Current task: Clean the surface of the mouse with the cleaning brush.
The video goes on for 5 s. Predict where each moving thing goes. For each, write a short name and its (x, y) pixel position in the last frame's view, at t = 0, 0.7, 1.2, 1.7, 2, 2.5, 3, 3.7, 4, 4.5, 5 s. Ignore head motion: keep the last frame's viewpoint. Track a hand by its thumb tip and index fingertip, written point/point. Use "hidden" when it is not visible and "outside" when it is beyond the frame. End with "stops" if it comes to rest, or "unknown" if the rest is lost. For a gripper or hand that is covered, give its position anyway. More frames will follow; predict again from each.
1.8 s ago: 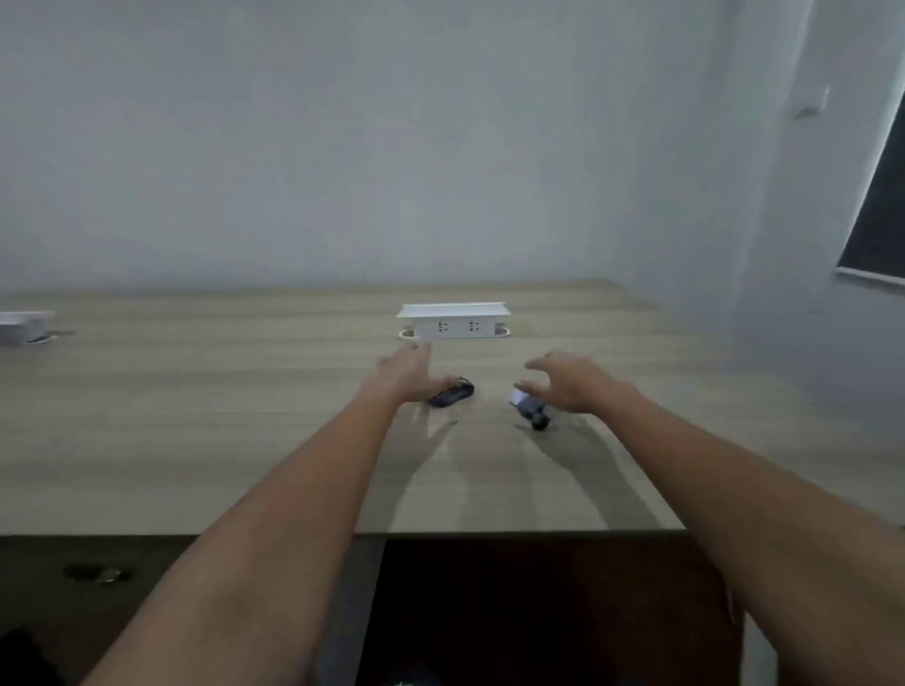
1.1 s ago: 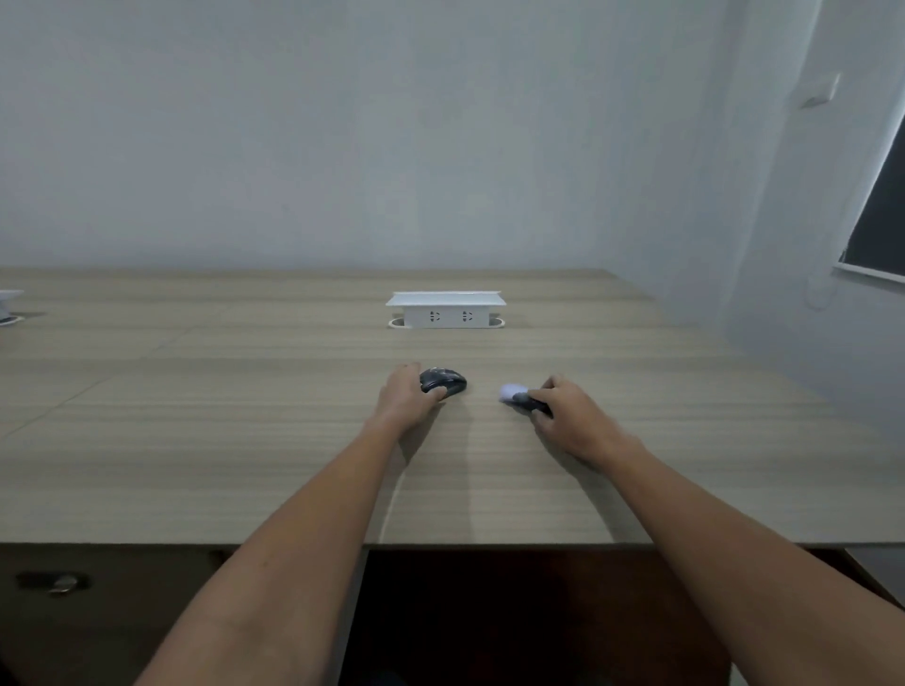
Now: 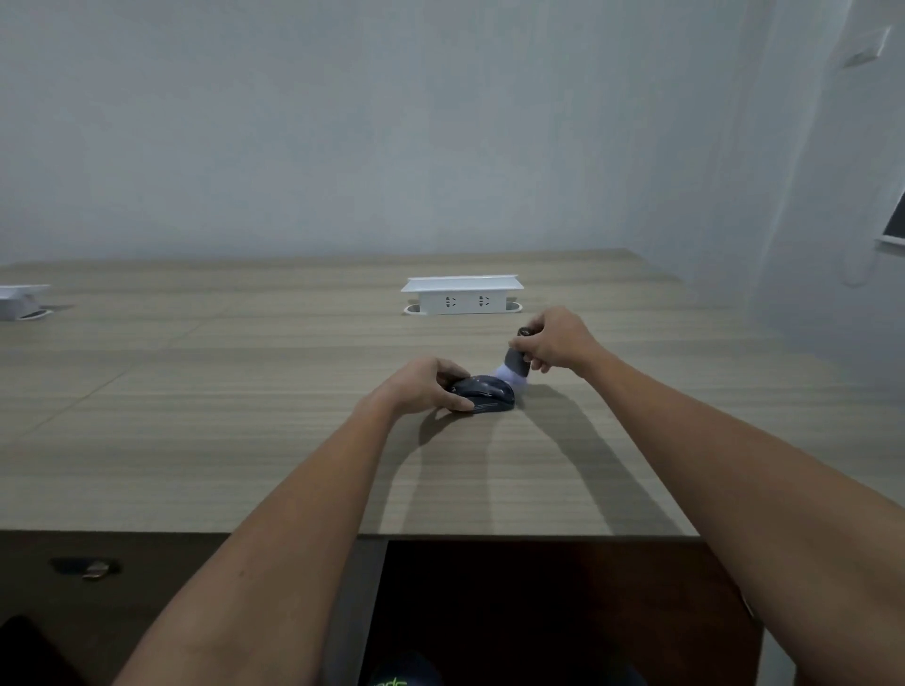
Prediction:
cleaning brush with dark handle and white bristles: (518, 359) (513, 354) (538, 367) (508, 369) (510, 369) (520, 363) (532, 368) (513, 374) (515, 374) (515, 366) (519, 359)
left hand: (470, 408)/(471, 387) (469, 410)/(468, 390) (473, 411)/(466, 394) (479, 410)/(465, 400) (479, 409)/(465, 399) (480, 395)/(470, 397) (481, 393)/(468, 396) (481, 394)/(468, 397) (479, 394)/(468, 397) (473, 392)/(466, 397) (471, 391)/(468, 394)
right hand: (518, 343)/(522, 351) (518, 340)/(521, 349) (530, 357)/(535, 364) (515, 357)/(522, 366) (517, 358)/(524, 368) (527, 355)/(533, 366) (533, 361)/(537, 370) (520, 363)/(524, 371) (520, 363)/(526, 370) (522, 356)/(526, 364) (523, 351)/(530, 360)

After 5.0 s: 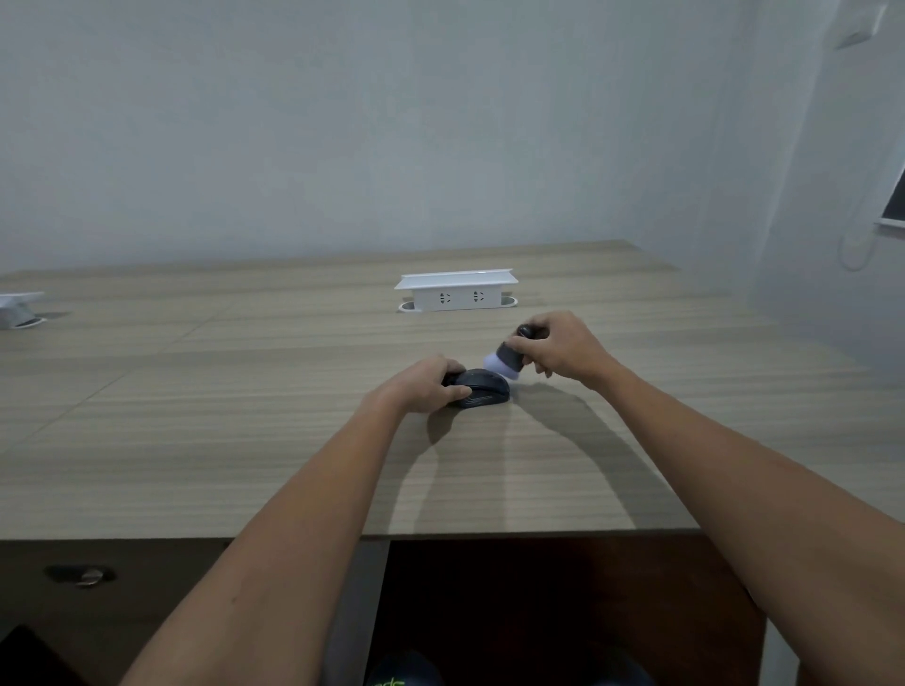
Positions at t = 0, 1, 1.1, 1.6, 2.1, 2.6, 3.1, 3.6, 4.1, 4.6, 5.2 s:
cleaning brush with dark handle and white bristles: (512, 354) (495, 355) (501, 350) (505, 355) (506, 351) (518, 359) (523, 369) (508, 368) (521, 369) stops
right hand: (516, 345)/(523, 354) (495, 349)/(513, 356) (496, 345)/(513, 352) (504, 348)/(516, 357) (512, 344)/(519, 353) (519, 352)/(528, 363) (523, 361)/(533, 373) (513, 360)/(513, 364) (518, 362)/(517, 363) (510, 369)/(510, 372) (511, 362)/(512, 367)

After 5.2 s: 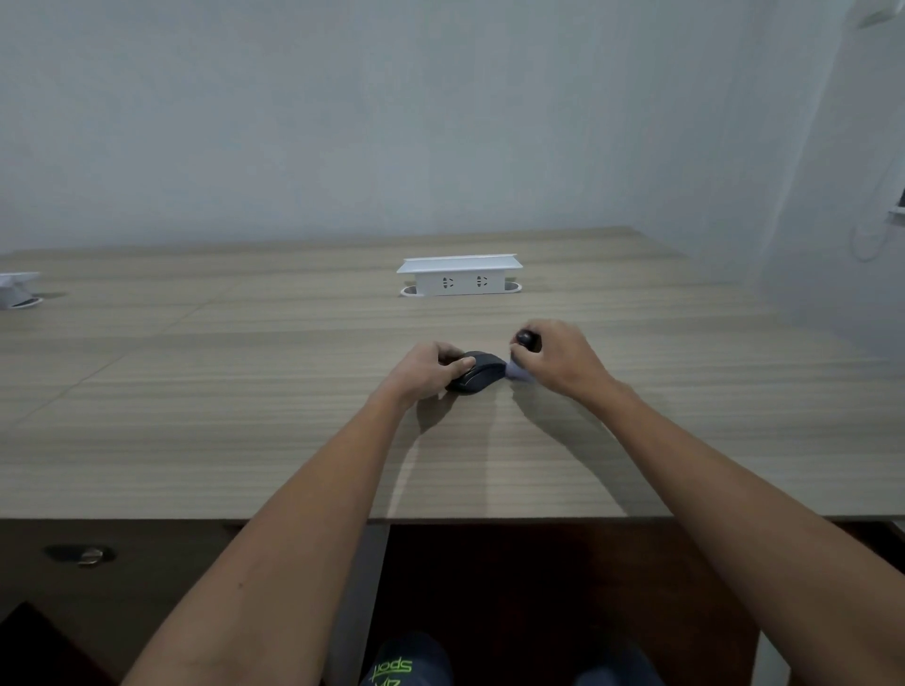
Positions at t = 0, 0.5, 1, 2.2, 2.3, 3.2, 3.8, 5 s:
black computer mouse: (475, 372) (469, 373) (471, 372) (485, 376) (485, 377) (467, 381) stops
cleaning brush with dark handle and white bristles: (523, 355) (498, 364) (513, 361) (520, 338) (516, 344) (512, 363) (507, 364) (490, 380)
left hand: (470, 360)/(470, 364) (468, 360)/(469, 362) (468, 360)/(469, 363) (486, 399)/(480, 379) (481, 402)/(477, 374) (480, 357)/(469, 354) (471, 357)/(474, 357) (470, 357)/(474, 358)
right hand: (515, 347)/(516, 352) (501, 352)/(502, 363) (513, 350)/(515, 360) (523, 331)/(524, 338) (518, 339)/(518, 343) (513, 347)/(517, 362) (511, 356)/(508, 358) (492, 374)/(486, 374)

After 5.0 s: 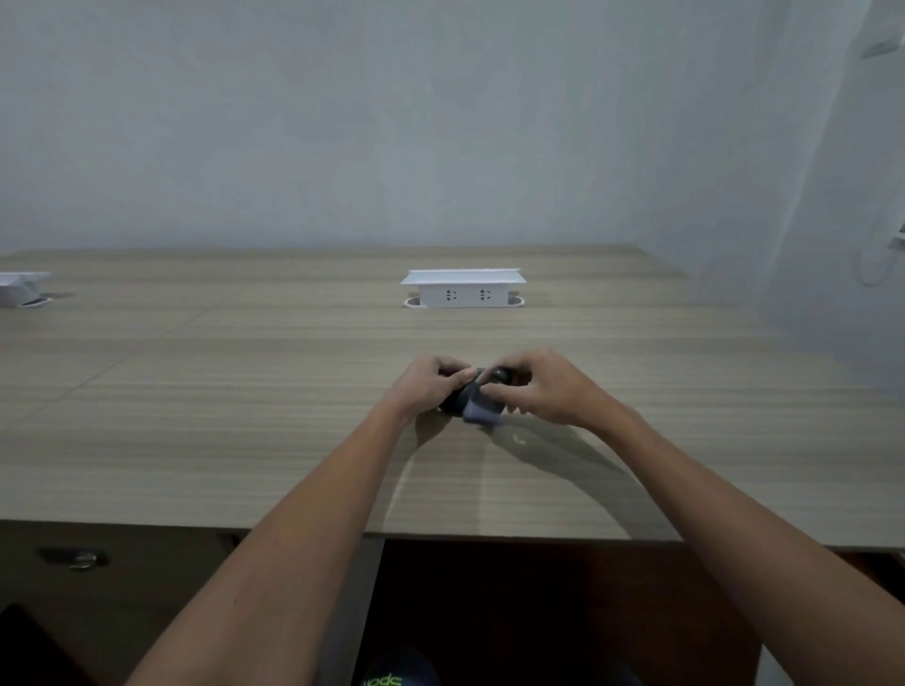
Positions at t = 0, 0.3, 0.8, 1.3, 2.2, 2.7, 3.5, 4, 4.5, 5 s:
black computer mouse: (460, 396) (458, 396) (470, 392) (458, 397) (469, 393) (473, 391) stops
cleaning brush with dark handle and white bristles: (489, 396) (486, 392) (523, 365) (482, 397) (524, 362) (525, 358) (504, 358) (523, 352) (510, 363) (508, 359)
left hand: (470, 372)/(474, 373) (471, 372)/(475, 373) (470, 370)/(476, 372) (470, 371)/(475, 376) (470, 371)/(475, 373) (481, 404)/(471, 395) (470, 410)/(471, 382) (474, 407)/(473, 380) (468, 405)/(471, 387) (467, 407)/(460, 370)
right hand: (492, 390)/(486, 390) (493, 384)/(489, 387) (522, 358)/(521, 361) (488, 394)/(485, 393) (525, 355)/(522, 360) (524, 352)/(527, 359) (513, 348)/(518, 359) (527, 349)/(534, 360) (514, 356)/(523, 369) (508, 355)/(514, 365)

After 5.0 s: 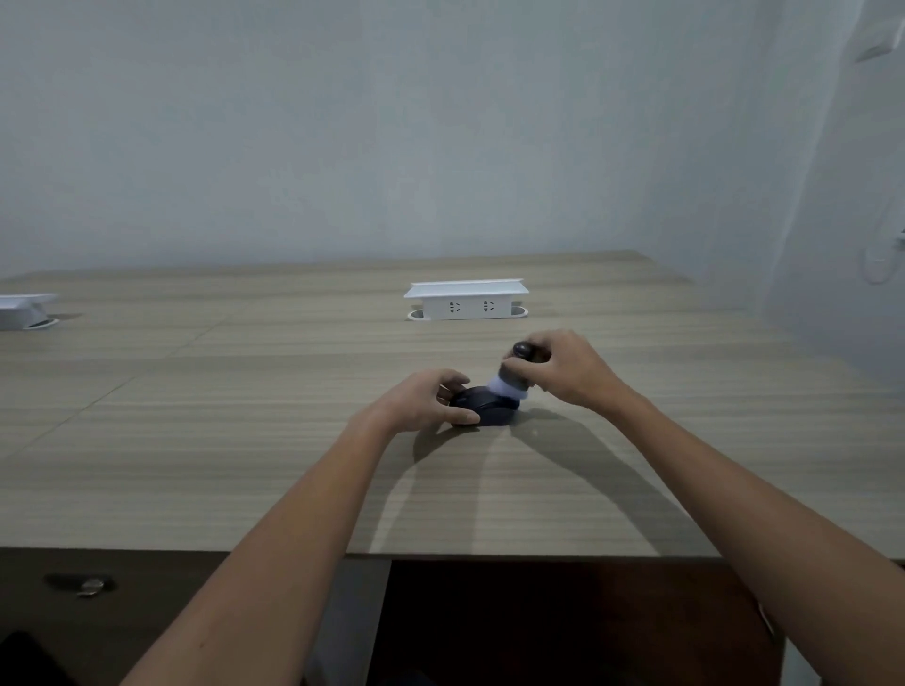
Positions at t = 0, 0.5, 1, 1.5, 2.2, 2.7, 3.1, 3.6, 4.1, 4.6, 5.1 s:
cleaning brush with dark handle and white bristles: (515, 372) (538, 388) (520, 400) (535, 384) (524, 402) (530, 389) (519, 389) (518, 375) (513, 385) (522, 379) (532, 382)
left hand: (474, 421)/(466, 383) (481, 414)/(472, 397) (482, 417)/(470, 398) (468, 413)/(475, 388) (467, 410)/(481, 380) (457, 408)/(471, 375) (471, 395)/(465, 399) (510, 425)/(496, 409) (497, 419)/(490, 406) (487, 423)/(485, 404) (477, 423)/(479, 409)
right hand: (515, 368)/(521, 378) (534, 386)/(528, 381) (519, 394)/(515, 393) (540, 375)/(536, 382) (533, 398)/(534, 397) (538, 380)/(540, 384) (529, 380)/(529, 387) (525, 364)/(526, 373) (520, 378)/(519, 379) (529, 371)/(527, 376) (529, 375)/(529, 380)

